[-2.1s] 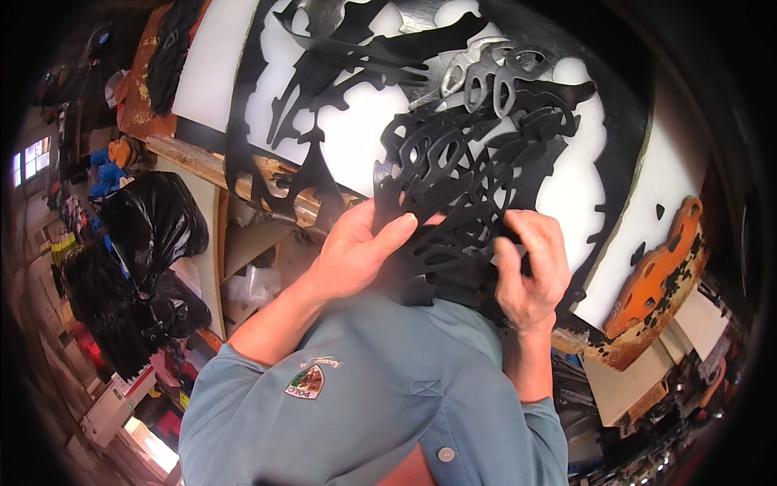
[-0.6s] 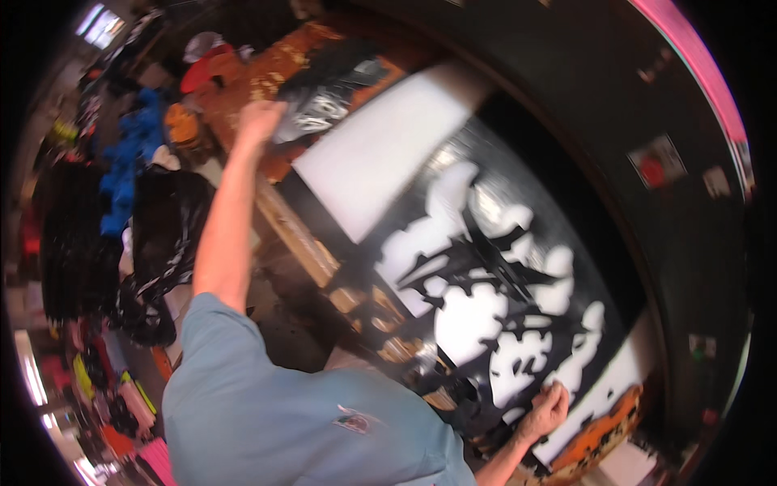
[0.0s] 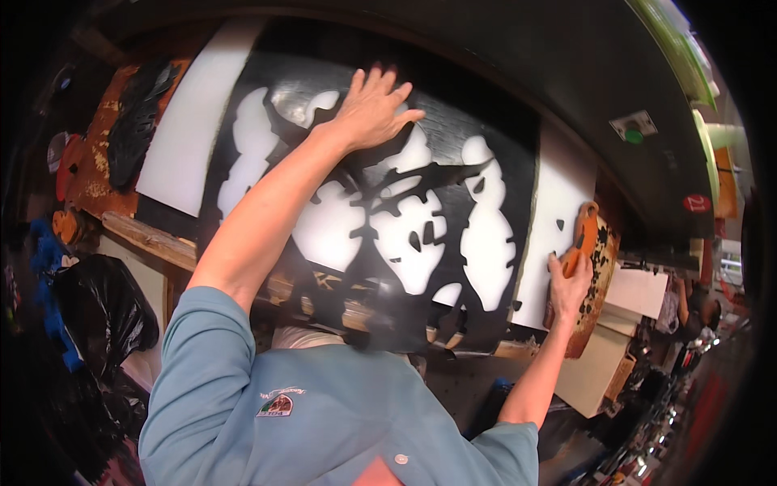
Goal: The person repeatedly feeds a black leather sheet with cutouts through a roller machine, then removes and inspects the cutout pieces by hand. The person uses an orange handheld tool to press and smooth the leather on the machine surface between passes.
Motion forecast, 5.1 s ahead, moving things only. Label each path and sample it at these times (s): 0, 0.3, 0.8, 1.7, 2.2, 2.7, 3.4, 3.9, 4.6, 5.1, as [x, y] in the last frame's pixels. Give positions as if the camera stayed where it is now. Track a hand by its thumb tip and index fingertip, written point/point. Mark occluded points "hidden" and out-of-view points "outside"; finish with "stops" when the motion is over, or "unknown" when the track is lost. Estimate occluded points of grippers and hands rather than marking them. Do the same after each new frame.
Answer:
orange cutting die: [580, 243] [578, 248] [584, 268] [578, 257] [558, 234] [544, 220] [410, 125] [366, 108] [339, 130] [338, 135]
large black leather sheet: [382, 182] [390, 190] [402, 185] [399, 190] [401, 194] [412, 184] [403, 193] [396, 181] stops
left hand: [411, 109]/[398, 76] [405, 147]/[402, 113] [381, 199]/[388, 162] [352, 156]/[351, 115] [274, 150]/[273, 110] [295, 167]/[288, 127] [328, 214]/[330, 160] [323, 211]/[313, 148] [313, 205]/[304, 142] [309, 205]/[300, 137]
right hand: [553, 259]/[585, 251] [545, 277]/[585, 260] [572, 291]/[588, 260] [581, 267]/[588, 246] [522, 274]/[568, 246] [523, 275]/[548, 227] [401, 193]/[427, 136] [352, 181]/[386, 125] [348, 223]/[370, 131] [347, 217]/[360, 139]

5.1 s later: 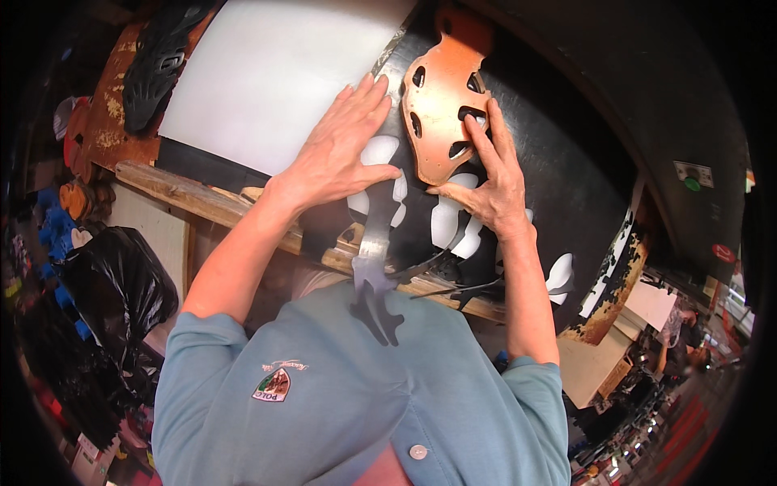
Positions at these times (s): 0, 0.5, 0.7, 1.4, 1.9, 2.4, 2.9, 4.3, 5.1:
orange cutting die: [444, 103] [446, 105] [446, 105] hidden hidden hidden [430, 85] [519, 97] [515, 112]
large black leather sheet: [510, 170] [510, 170] [510, 170] [481, 216] [459, 215] [454, 186] [469, 177] [495, 152] [495, 152]
white cutting board on sliding tray: [395, 122] [395, 122] [402, 119] [430, 118] [413, 123] [422, 117] [397, 114] [412, 121] [412, 121]
left hand: [387, 170]/[391, 94] [371, 194]/[369, 143] [368, 228]/[357, 222] [363, 195]/[347, 202] [368, 189]/[350, 195] [375, 194]/[357, 202] [369, 222]/[353, 222] [402, 136]/[388, 111] [411, 131]/[418, 84]
right hand: [430, 190]/[465, 113] [434, 242]/[443, 233] [433, 227]/[440, 221] [669, 267]/[658, 258] [539, 234]/[540, 238] [564, 232]/[558, 231] [403, 126]/[469, 74] [534, 130]/[510, 98] [478, 168]/[520, 128]

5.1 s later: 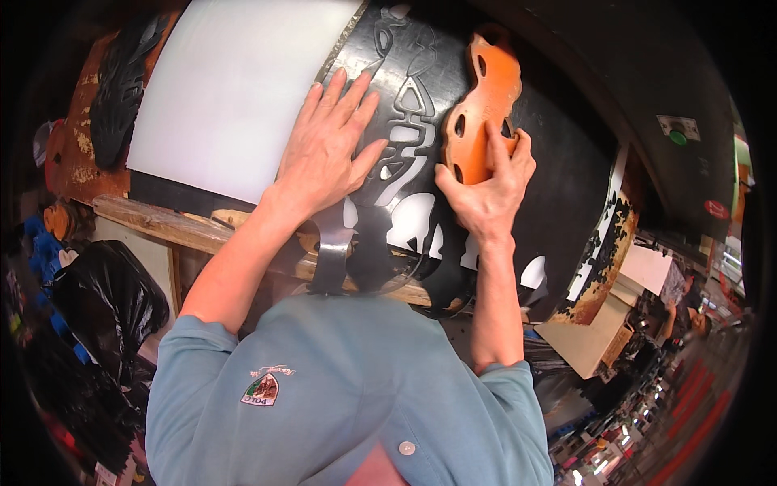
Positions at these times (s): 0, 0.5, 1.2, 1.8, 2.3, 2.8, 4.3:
orange cutting die: [482, 112] [481, 136] [457, 143] hidden hidden hidden [514, 144]
large black leather sheet: [461, 158] [461, 158] [441, 199] [450, 246] [439, 230] [443, 217] [451, 164]
white cutting board on sliding tray: [376, 128] [376, 128] [383, 139] [401, 153] [396, 155] [403, 145] [396, 132]
black leather cutout piece: [398, 115] [377, 127] stops
left hand: [374, 142]/[376, 92] [351, 125]/[358, 100] [351, 242]/[349, 247] [356, 220]/[345, 232] [361, 215]/[340, 228] [363, 210]/[340, 218] [484, 188]/[461, 147]
right hand: [447, 173]/[490, 126] [461, 229]/[520, 161] [433, 202]/[497, 158] [637, 271]/[630, 263] [538, 253]/[543, 249] [537, 256]/[543, 250] [516, 197]/[526, 138]

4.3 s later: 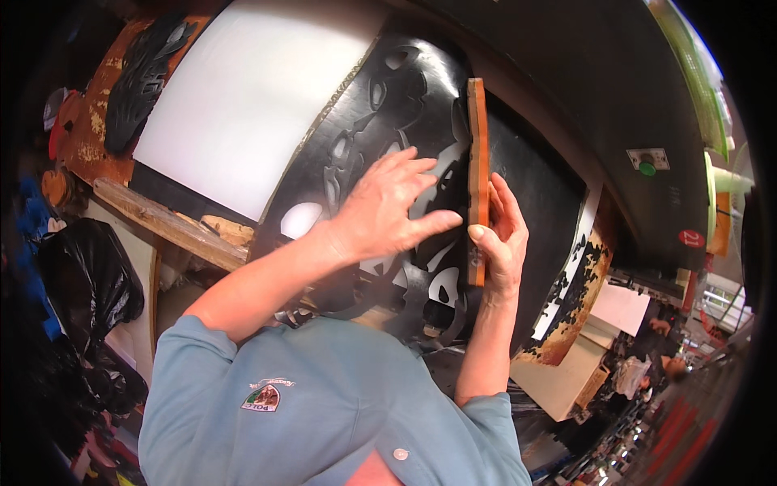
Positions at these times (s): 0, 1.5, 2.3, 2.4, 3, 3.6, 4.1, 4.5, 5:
orange cutting die: [477, 180] [501, 195] [488, 201] [483, 206] hidden hidden [492, 250] [466, 237] [480, 222]
large black leather sheet: [425, 194] [425, 194] [425, 194] [419, 208] [413, 227] [409, 234] [407, 230] [396, 221] [399, 206]
white cutting board on sliding tray: [370, 152] [370, 152] [370, 152] [384, 172] [381, 169] [388, 177] [385, 166] [368, 169] [375, 182]
black leather cutout piece: [439, 170] [404, 170] stops
left hand: [445, 219]/[429, 182] [395, 149]/[401, 120] [372, 262]/[367, 267] [382, 296]/[372, 299] [394, 263]/[376, 270] [408, 259]/[387, 258] [401, 271]/[381, 274] [377, 284]/[362, 281] [423, 224]/[435, 194]
right hand: [473, 228]/[491, 175] [461, 246]/[498, 210] [448, 239]/[499, 219] [447, 232]/[496, 214] [593, 301]/[587, 297] [528, 298]/[529, 300] [523, 308]/[526, 307] [457, 265]/[508, 235] [461, 268]/[490, 218]

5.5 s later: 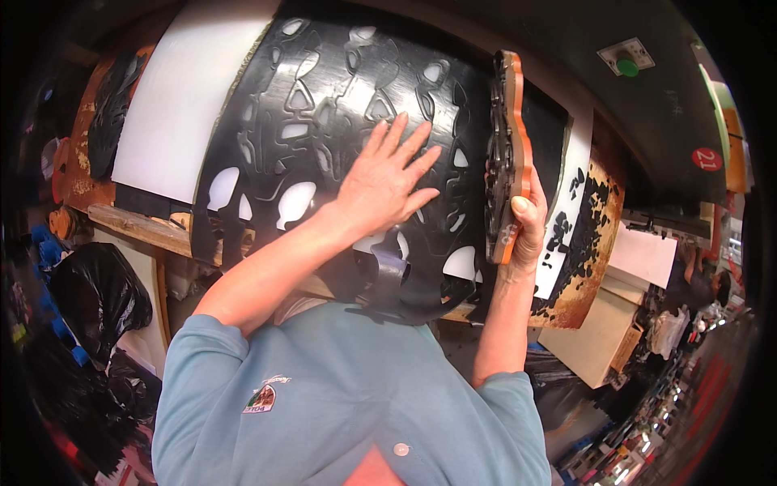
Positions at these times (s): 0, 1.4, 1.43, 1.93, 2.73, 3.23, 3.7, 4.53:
orange cutting die: [509, 156] [588, 218] [588, 219] [519, 136] [500, 144] [496, 152] [491, 154] hidden
large black leather sheet: [376, 158] [376, 158] [376, 158] [376, 158] [376, 158] [376, 158] [364, 164] [350, 166]
white cutting board on sliding tray: [346, 140] [346, 140] [346, 140] [346, 140] [346, 140] [346, 140] [355, 136] [346, 121]
black leather cutout piece: [437, 134] [417, 144] [416, 143] [408, 175] stops
left hand: [431, 192]/[436, 145] [391, 158]/[396, 114] [391, 158]/[396, 114] [389, 156]/[398, 112] [394, 152]/[400, 110] [402, 191]/[410, 149] [360, 258]/[357, 257] [354, 201]/[332, 211]
right hand: [517, 198]/[510, 147] [617, 254]/[592, 205] [622, 254]/[595, 205] [476, 197]/[532, 167] [559, 211]/[579, 205] [470, 214]/[523, 181] [490, 224]/[521, 197] [522, 234]/[519, 236]

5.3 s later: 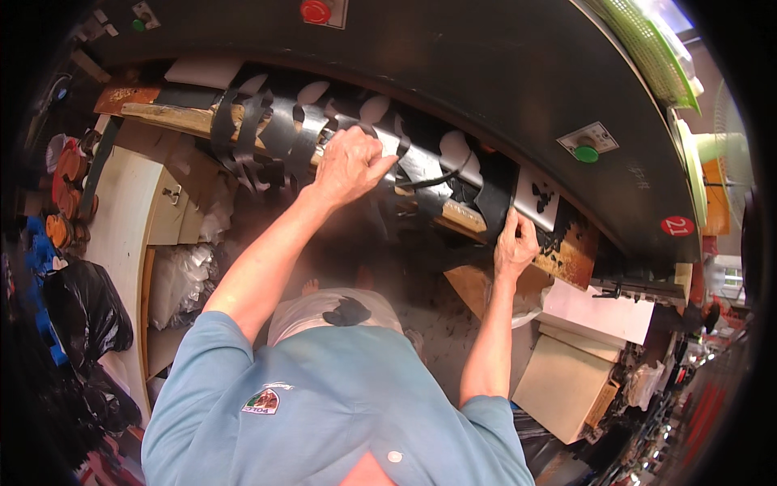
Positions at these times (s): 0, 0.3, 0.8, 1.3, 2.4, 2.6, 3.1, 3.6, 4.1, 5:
orange cutting die: hidden [483, 162] [486, 170] [520, 166] [551, 204] [533, 197] stops
large black leather sheet: [370, 146] [360, 162] [383, 167] stops
white cutting board on sliding tray: [370, 118] [354, 141] [365, 169] stops
black leather cutout piece: [286, 82] [286, 82] [286, 82] [286, 82] [286, 82] [286, 82] [286, 82] [286, 82] [302, 142] [317, 127]
black leather cutout piece: hidden hidden hidden [512, 164] [484, 170] [487, 170] [487, 145] [468, 143] [444, 133] [444, 133]
left hand: [392, 158]/[369, 165] [379, 216]/[360, 216] [452, 187]/[424, 192] [461, 170]/[464, 142] [462, 182]/[457, 196] [466, 174]/[466, 183] [467, 171]/[465, 175] [296, 131]/[290, 119] [281, 177]/[276, 176] [310, 141]/[312, 141]
right hand: [513, 211]/[510, 215] [522, 251]/[511, 257] [459, 211]/[497, 172] [528, 195]/[525, 167] [541, 222]/[558, 201] [511, 232]/[541, 204] [462, 195]/[480, 160] [467, 179]/[467, 168] [303, 184]/[297, 144] [310, 159]/[309, 135]

